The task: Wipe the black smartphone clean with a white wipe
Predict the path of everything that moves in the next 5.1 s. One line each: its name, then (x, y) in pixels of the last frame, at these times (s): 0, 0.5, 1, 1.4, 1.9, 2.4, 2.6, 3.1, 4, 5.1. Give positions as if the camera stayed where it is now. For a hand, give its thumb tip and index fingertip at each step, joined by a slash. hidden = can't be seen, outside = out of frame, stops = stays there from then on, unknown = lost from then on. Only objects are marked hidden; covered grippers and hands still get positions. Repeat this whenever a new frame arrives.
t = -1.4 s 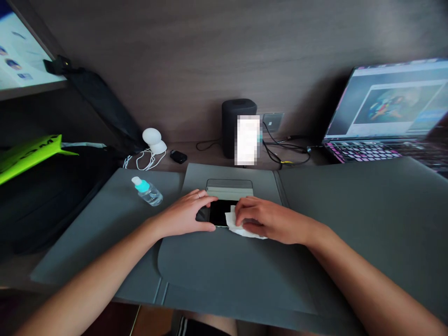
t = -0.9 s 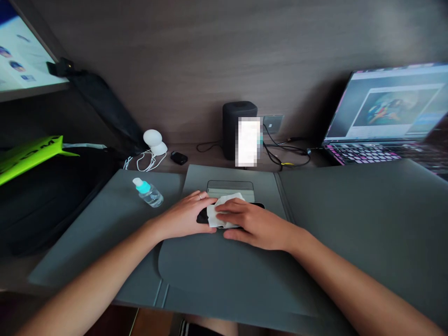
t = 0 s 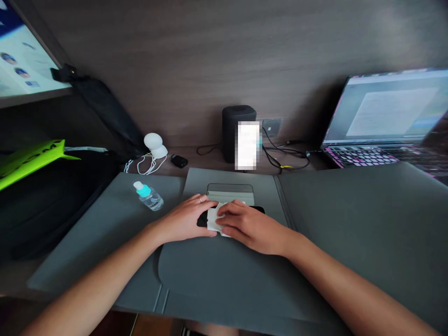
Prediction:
white wipe: (219, 218) (237, 221) (222, 216) (236, 224) (226, 224) (231, 224) (224, 222) (224, 216) (222, 216) (223, 210)
left hand: (216, 231)/(221, 205) (215, 230)/(222, 205) (216, 231)/(222, 205) (215, 230)/(222, 205) (215, 230)/(221, 205) (215, 230)/(222, 206) (215, 230)/(221, 206) (218, 232)/(221, 205) (220, 226)/(220, 205) (207, 212)/(220, 199)
right hand: (225, 230)/(218, 231) (242, 221)/(236, 227) (230, 227)/(221, 228) (243, 229)/(237, 231) (234, 230)/(229, 231) (231, 231)/(231, 232) (231, 234)/(227, 230) (228, 238)/(221, 228) (230, 235)/(220, 234) (222, 251)/(208, 220)

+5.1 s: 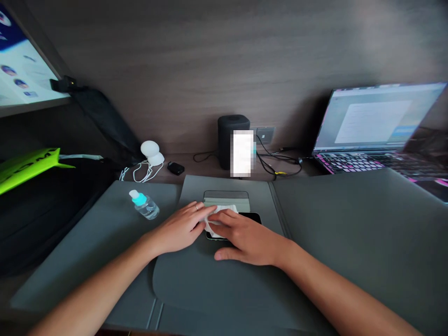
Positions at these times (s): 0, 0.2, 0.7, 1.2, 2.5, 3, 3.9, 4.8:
white wipe: (219, 218) (220, 223) (215, 218) (225, 218) (283, 198) stops
clear glass screen protector: (227, 200) (227, 200) (227, 200) (227, 200) (227, 200) (228, 201) (227, 205) (223, 216)
left hand: (203, 221)/(216, 207) (205, 222)/(219, 211) (207, 219)/(219, 210) (210, 222)/(219, 217) (207, 206)/(208, 189) (198, 194)/(202, 184) (207, 207)/(219, 202) (212, 220)/(219, 209)
right hand: (218, 262)/(204, 229) (218, 265)/(206, 235) (216, 257)/(207, 233) (237, 219)/(228, 219) (242, 198)/(247, 196) (246, 193)/(250, 195) (246, 204)/(241, 203) (239, 229)/(229, 211)

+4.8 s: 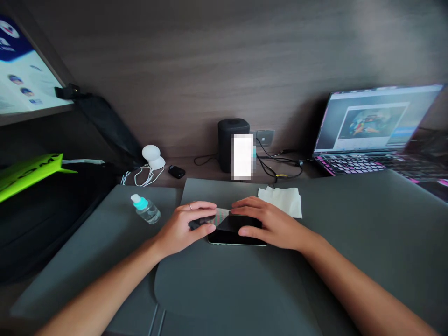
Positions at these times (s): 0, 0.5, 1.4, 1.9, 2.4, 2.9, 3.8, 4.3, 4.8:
clear glass screen protector: (224, 220) (227, 230) stops
left hand: (212, 224)/(219, 213) (215, 242)/(221, 217) (217, 244)/(223, 222) stops
right hand: (240, 233)/(230, 215) (242, 243)/(229, 221) (244, 247)/(231, 223) stops

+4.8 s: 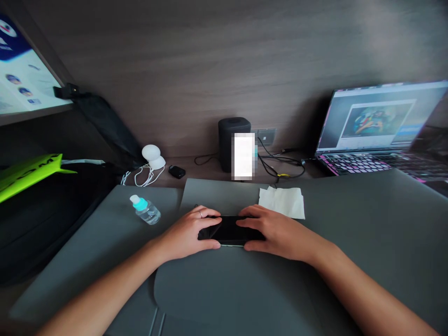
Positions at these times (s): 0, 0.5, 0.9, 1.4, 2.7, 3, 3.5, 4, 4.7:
white wipe: (283, 203) (283, 203) (283, 203) (283, 203) (276, 195) (252, 206) (237, 224) (231, 230) (238, 231)
left hand: (218, 244)/(226, 222) (215, 246)/(221, 212) (212, 243)/(218, 214) (212, 243)/(219, 217) (213, 243)/(221, 222) stops
right hand: (246, 248)/(234, 227) (246, 248)/(234, 227) (246, 248)/(234, 226) (246, 249)/(234, 226) (275, 201)/(270, 202) (255, 212)/(250, 217) (241, 232)/(238, 233) (238, 235)/(234, 237) (237, 233)/(236, 238)

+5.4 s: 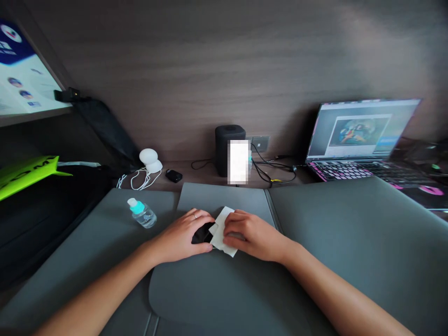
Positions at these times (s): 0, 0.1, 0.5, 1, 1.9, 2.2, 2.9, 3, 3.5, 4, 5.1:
white wipe: (224, 231) (230, 234) (230, 234) (230, 236) (232, 233) (232, 233) (230, 241) (228, 242) (227, 241) (234, 241) (235, 245)
right hand: (227, 239)/(230, 241) (228, 239)/(234, 245) (227, 239)/(233, 245) (228, 231)/(233, 239) (231, 183)/(236, 179) (231, 196)/(233, 190) (228, 239)/(225, 234) (227, 241)/(226, 237) (227, 254)/(224, 238) (230, 247)/(229, 241) (233, 246)/(231, 237)

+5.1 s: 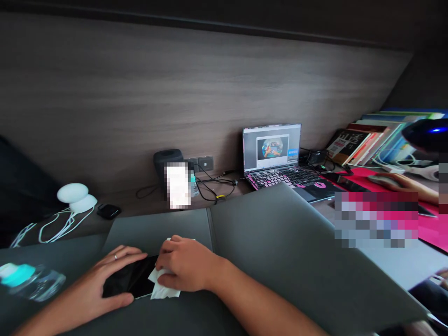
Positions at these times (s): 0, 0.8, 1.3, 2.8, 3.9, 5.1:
left hand: (128, 289)/(143, 256) (125, 289)/(139, 260) (125, 291)/(139, 260) (125, 282)/(138, 260) (126, 287)/(139, 263) (128, 287)/(139, 265)

